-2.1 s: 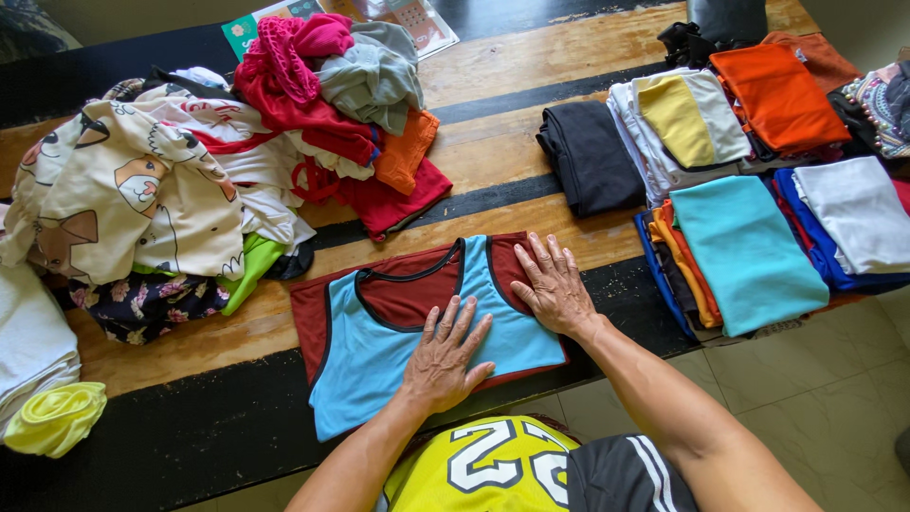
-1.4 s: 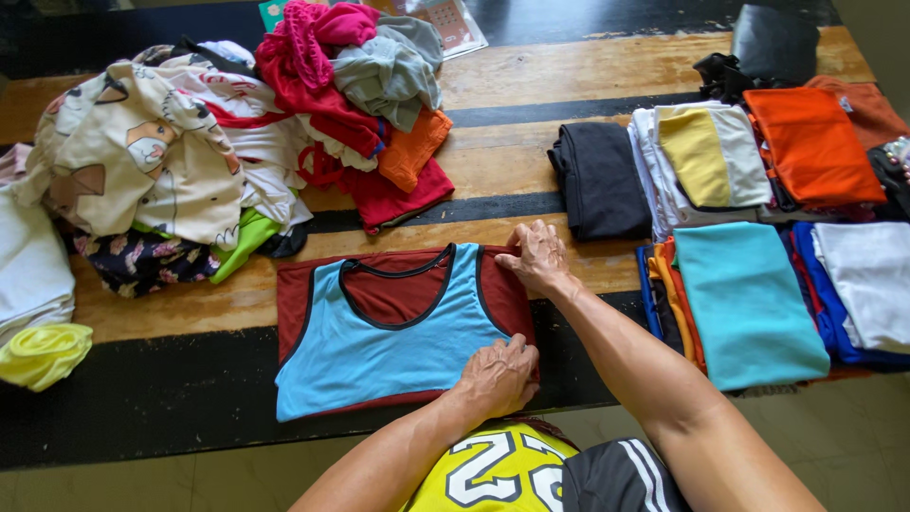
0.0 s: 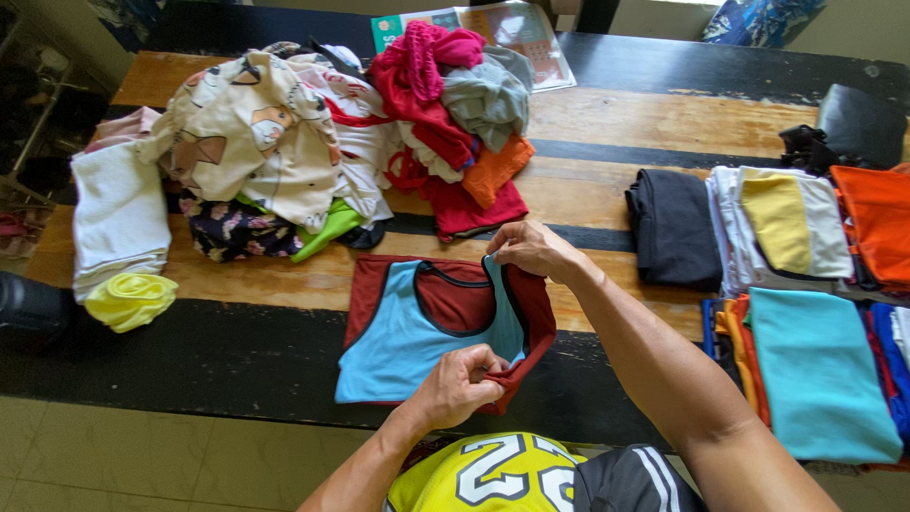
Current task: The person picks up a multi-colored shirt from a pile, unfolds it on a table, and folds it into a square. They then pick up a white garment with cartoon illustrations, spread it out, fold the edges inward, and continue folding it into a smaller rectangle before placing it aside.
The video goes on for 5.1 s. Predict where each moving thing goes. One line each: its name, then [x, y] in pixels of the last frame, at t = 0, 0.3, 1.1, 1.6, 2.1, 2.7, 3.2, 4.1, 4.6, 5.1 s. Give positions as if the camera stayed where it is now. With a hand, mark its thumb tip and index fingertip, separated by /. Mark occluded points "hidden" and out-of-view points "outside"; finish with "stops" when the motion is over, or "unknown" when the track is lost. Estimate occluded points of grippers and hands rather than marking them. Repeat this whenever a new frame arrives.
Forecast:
maroon and light blue tank top: [444, 333] [405, 327] [395, 321] [396, 319] [396, 315] [395, 299] [411, 301] [398, 295] stops
left hand: [495, 388]/[490, 381] [380, 377]/[388, 373] [358, 267]/[344, 264] [357, 251]/[347, 248] [374, 309]/[366, 290] [402, 386]/[424, 298] [405, 382]/[418, 292] [423, 368]/[420, 296] [433, 310]/[449, 274] [421, 286]/[408, 239]
right hand: [494, 260]/[489, 255] [409, 247]/[412, 246] [453, 268]/[481, 250] [463, 268]/[475, 271] [458, 277]/[472, 300] [460, 302]/[465, 308] [471, 329]/[487, 321] [432, 326]/[453, 284] [427, 326]/[453, 281] [425, 315]/[452, 273]

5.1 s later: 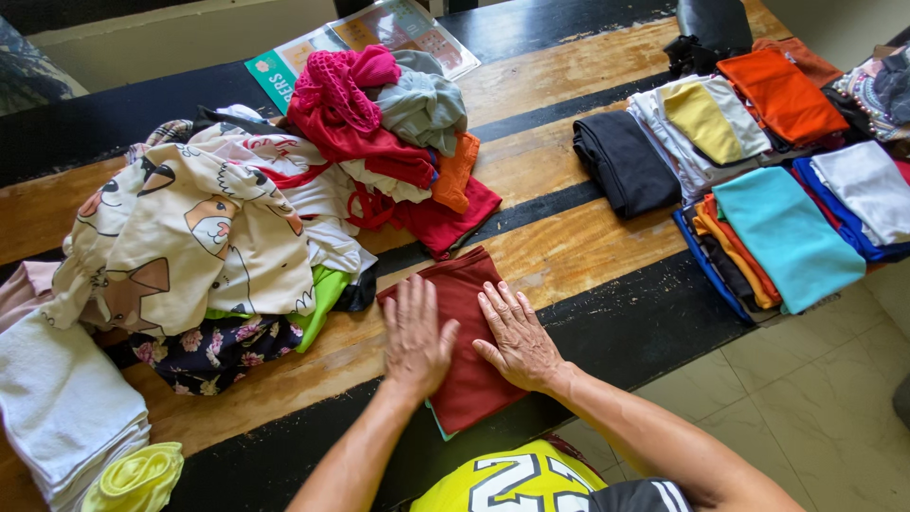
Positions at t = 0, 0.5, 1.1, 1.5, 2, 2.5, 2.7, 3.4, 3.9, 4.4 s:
maroon and light blue tank top: [461, 341] [461, 341] [461, 341] [476, 345] [499, 356] [507, 379] [497, 375] [471, 349] [467, 349] [469, 340]
left hand: [452, 319]/[420, 280] [471, 371]/[436, 315] [502, 413]/[488, 352] [512, 430]/[494, 361] [468, 428]/[473, 395] [460, 400]/[451, 401] [455, 382]/[446, 369] [417, 344]/[408, 353] [406, 337]/[385, 335] [475, 362]/[456, 314]
right hand: [475, 345]/[483, 293] [482, 298]/[490, 253] [519, 365]/[552, 369] [537, 363]/[535, 350] [565, 377]/[543, 365] [546, 345]/[537, 350] [530, 323]/[526, 335] [508, 298]/[507, 302] [511, 299]/[519, 297] [465, 360]/[460, 310]

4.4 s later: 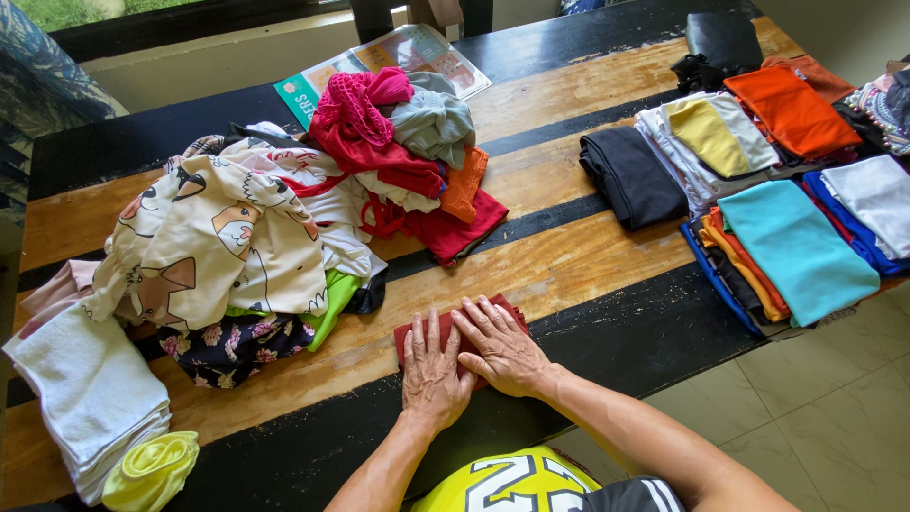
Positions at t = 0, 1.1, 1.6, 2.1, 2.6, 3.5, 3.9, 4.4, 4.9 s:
maroon and light blue tank top: [462, 338] [486, 346] [501, 348] [517, 345] [567, 298] [671, 204] [648, 166] [636, 154] [633, 162]
left hand: [472, 364]/[453, 315] [419, 384]/[407, 379] [491, 354]/[466, 348] [512, 330]/[506, 323] [541, 274]/[550, 262] [645, 180]/[640, 174] [624, 169]/[595, 146] [621, 175]/[597, 144] [627, 158]/[626, 126]
right hand: [461, 360]/[457, 312] [490, 349]/[504, 308] [509, 354]/[529, 324] [525, 352]/[542, 329] [579, 306]/[569, 281] [695, 195]/[676, 188] [682, 167]/[667, 151] [673, 167]/[665, 142] [669, 168]/[667, 135]

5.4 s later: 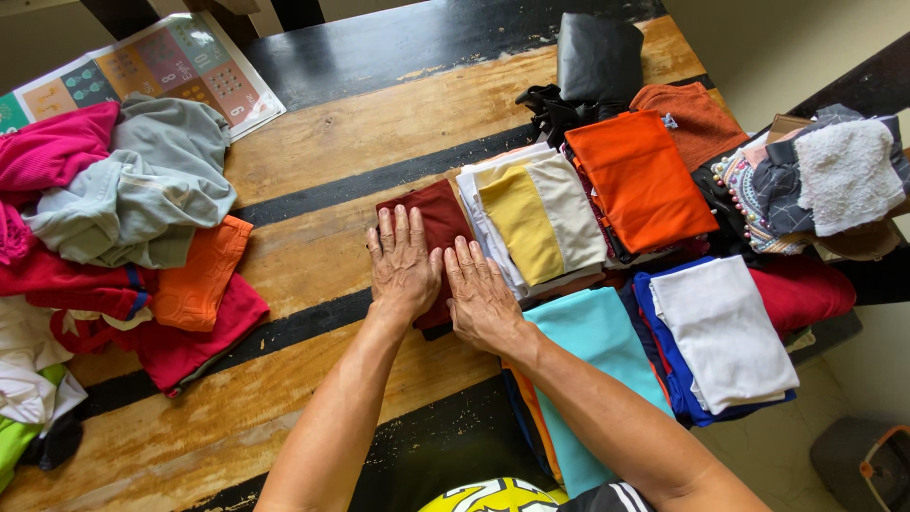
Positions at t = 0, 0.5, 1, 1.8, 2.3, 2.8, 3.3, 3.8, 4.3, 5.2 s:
cream cartoon dog print garment: outside outside outside outside outside outside outside outside [82, 453] [328, 451]
left hand: [437, 249]/[411, 209] [446, 244]/[442, 205] [373, 354]/[347, 318] outside/[164, 499] outside outside outside outside outside outside
right hand: [452, 301]/[450, 250] [464, 299]/[452, 253] [439, 339]/[421, 298] [251, 493]/[217, 461] outside/[140, 486] outside/[146, 475] outside/[147, 475] [88, 485]/[106, 461] [251, 467]/[244, 472] [328, 446]/[330, 409]

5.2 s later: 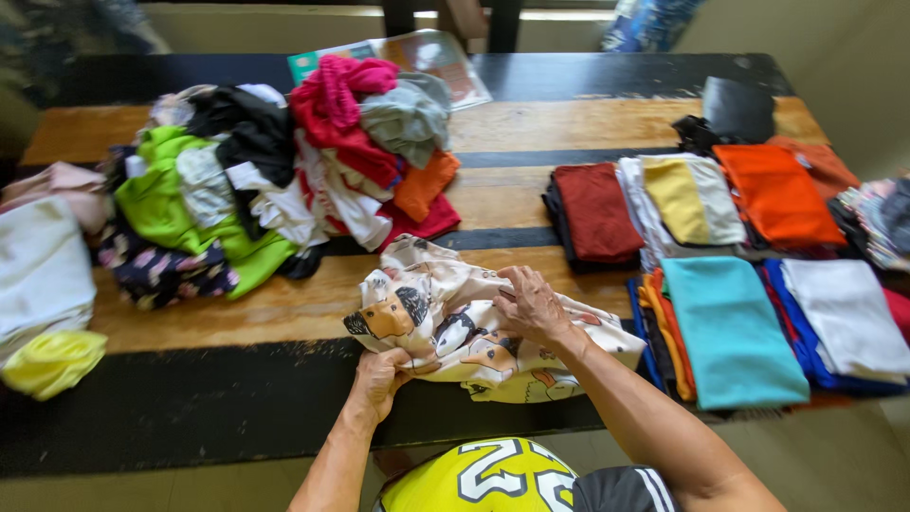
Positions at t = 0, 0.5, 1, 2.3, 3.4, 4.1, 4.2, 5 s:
cream cartoon dog print garment: [476, 324] [419, 368] [424, 364] [404, 348] [353, 361] [334, 344] [335, 344] [332, 330]
left hand: [407, 359]/[418, 350] [311, 382]/[234, 412] [376, 341]/[331, 311] [301, 345]/[308, 341] [373, 388]/[344, 360] [292, 337]/[285, 320] [255, 337]/[257, 302] [117, 299]/[112, 293]
right hand: [497, 300]/[503, 276] [478, 314]/[486, 297] [515, 351]/[529, 352] [498, 313]/[502, 313] [507, 329]/[490, 305] [505, 340]/[528, 309] [510, 350]/[535, 321] [477, 367]/[516, 333]

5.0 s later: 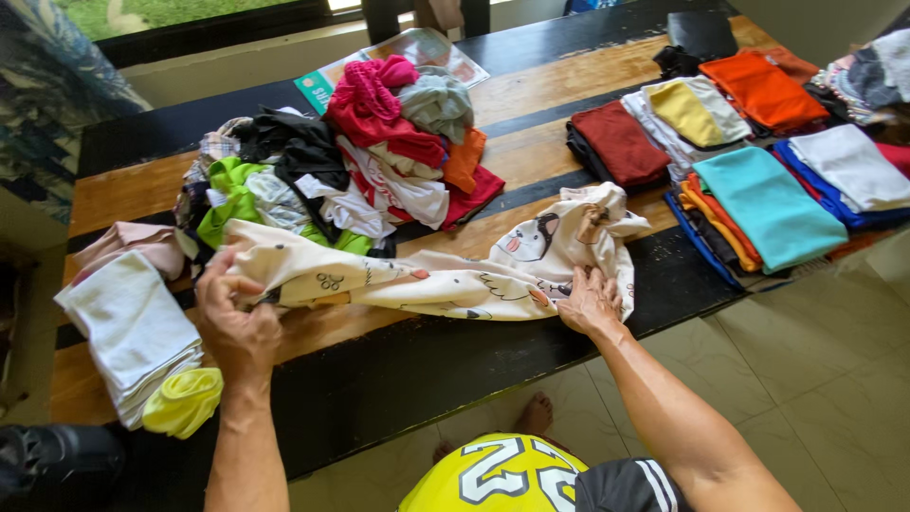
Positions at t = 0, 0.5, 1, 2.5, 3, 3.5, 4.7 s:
cream cartoon dog print garment: [448, 282] [412, 298] [410, 300] [408, 332] [412, 325] [414, 322] [443, 318]
left hand: [254, 301]/[253, 294] [242, 382]/[235, 367] [314, 348]/[321, 339] [380, 309]/[338, 286] [418, 291]/[377, 271] [572, 304]/[563, 269] [604, 298]/[577, 225]
right hand: [553, 301]/[576, 264] [532, 292]/[556, 247] [511, 308]/[529, 261] [567, 298]/[578, 261] [625, 251]/[627, 249] [638, 256]/[638, 225] [650, 211]/[654, 204]

